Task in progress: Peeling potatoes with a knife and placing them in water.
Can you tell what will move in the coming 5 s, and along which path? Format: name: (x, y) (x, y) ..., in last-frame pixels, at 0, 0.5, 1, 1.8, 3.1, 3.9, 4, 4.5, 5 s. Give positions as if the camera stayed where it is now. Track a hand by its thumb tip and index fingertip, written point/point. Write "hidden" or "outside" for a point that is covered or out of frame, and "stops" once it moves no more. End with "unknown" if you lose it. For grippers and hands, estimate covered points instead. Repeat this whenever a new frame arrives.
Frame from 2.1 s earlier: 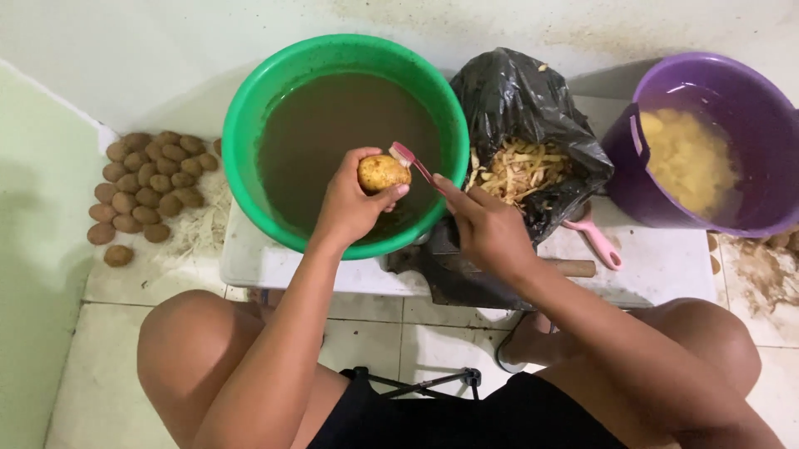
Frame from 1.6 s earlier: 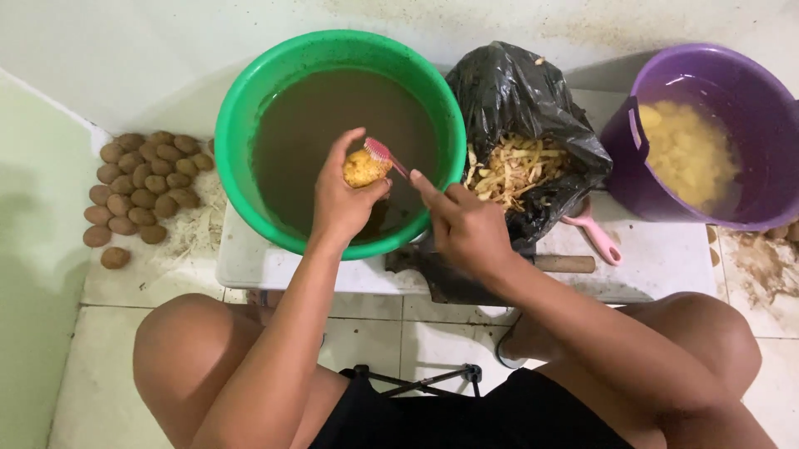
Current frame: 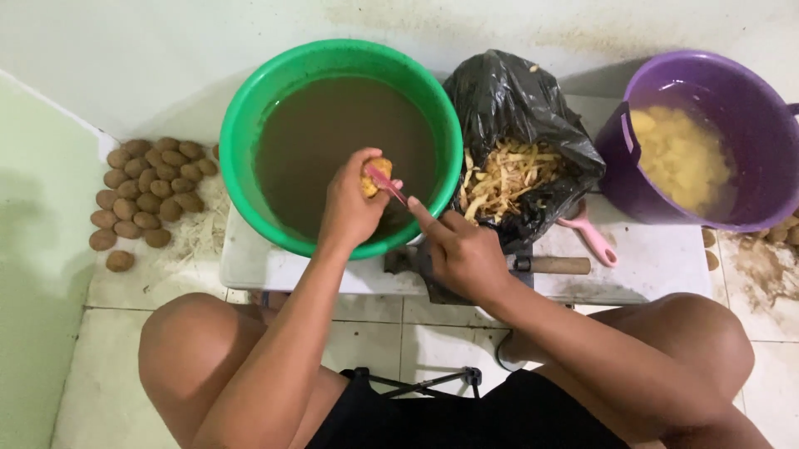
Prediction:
yellow-brown potato: (376, 176) (375, 174) (368, 172) (368, 172) (370, 174) (368, 178) (363, 170) (357, 167) (354, 167)
pink toothbrush: (398, 195) (391, 190) (387, 191) (389, 190) (391, 193) (414, 176) (414, 178) (410, 199) (392, 172)
left hand: (401, 185)/(378, 151) (392, 182)/(372, 144) (388, 190)/(361, 153) (389, 185)/(362, 152) (395, 187)/(366, 159) (387, 191)/(363, 159) (383, 183)/(358, 150) (379, 177)/(351, 145) (372, 175)/(347, 144)
right hand: (432, 234)/(410, 205) (429, 225)/(406, 206) (425, 228)/(401, 205) (426, 223)/(403, 204) (428, 221)/(409, 203) (437, 201)/(428, 186) (439, 203)/(426, 183) (428, 203)/(423, 196) (429, 196)/(410, 178)

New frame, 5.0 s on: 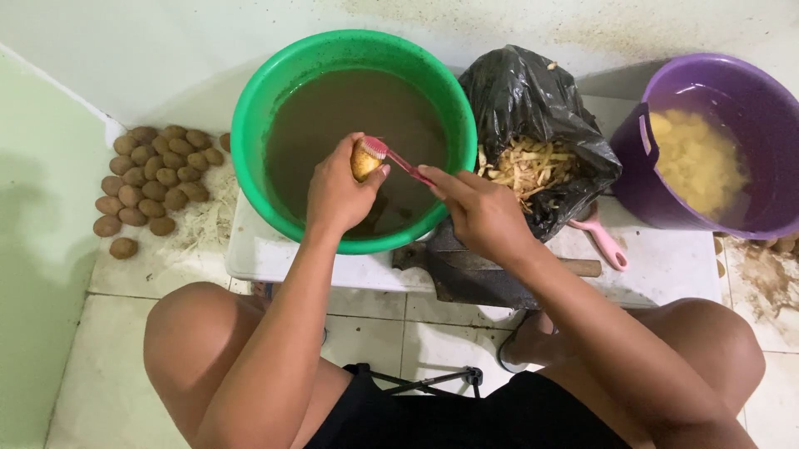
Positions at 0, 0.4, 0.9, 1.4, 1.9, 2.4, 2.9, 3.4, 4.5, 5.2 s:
yellow-brown potato: (366, 160) (375, 161) (371, 159) (376, 162) (383, 163) (371, 156) (376, 157) (377, 156) (383, 158) (359, 144)
pink toothbrush: (406, 166) (398, 174) (404, 163) (409, 161) (413, 153) (399, 169) (408, 166) (402, 170) (413, 192) (416, 152)
left hand: (385, 169)/(359, 137) (390, 175)/(371, 145) (392, 172)/(367, 140) (396, 175)/(373, 146) (402, 178)/(379, 144) (391, 167)/(369, 136) (399, 168)/(373, 137) (400, 169)/(375, 138) (378, 152)/(390, 129) (369, 148)/(364, 124)
right hand: (442, 191)/(424, 173) (441, 205)/(412, 182) (442, 204)/(418, 173) (441, 206)/(421, 176) (447, 194)/(425, 165) (438, 207)/(417, 182) (446, 204)/(426, 183) (440, 205)/(417, 180) (435, 203)/(426, 196) (441, 182)/(426, 157)

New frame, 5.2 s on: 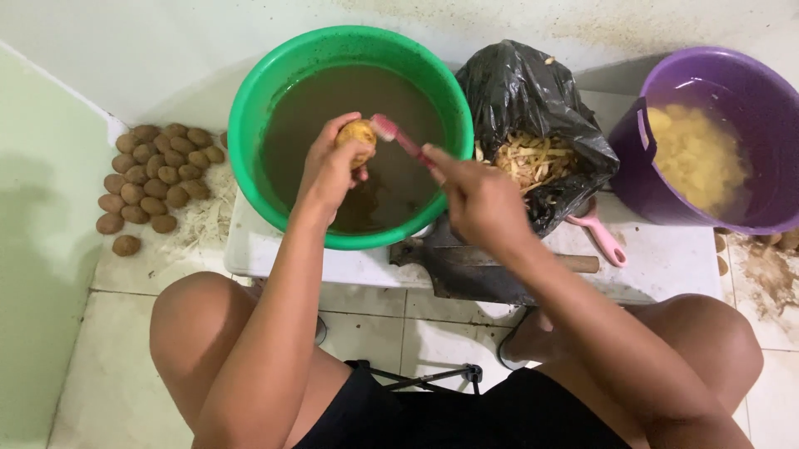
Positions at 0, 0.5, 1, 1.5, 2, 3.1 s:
pink toothbrush: (412, 147) (387, 170) (390, 168) (385, 177) (389, 171) (416, 166)
left hand: (366, 144)/(361, 120) (352, 130)/(369, 131) (351, 128)/(366, 128) (351, 130)/(367, 131) (355, 129)/(372, 130) (363, 138)/(374, 131)
right hand: (438, 177)/(423, 152) (425, 209)/(405, 187) (425, 213)/(405, 185) (421, 222)/(399, 189) (421, 220)/(401, 187) (438, 176)/(433, 167)

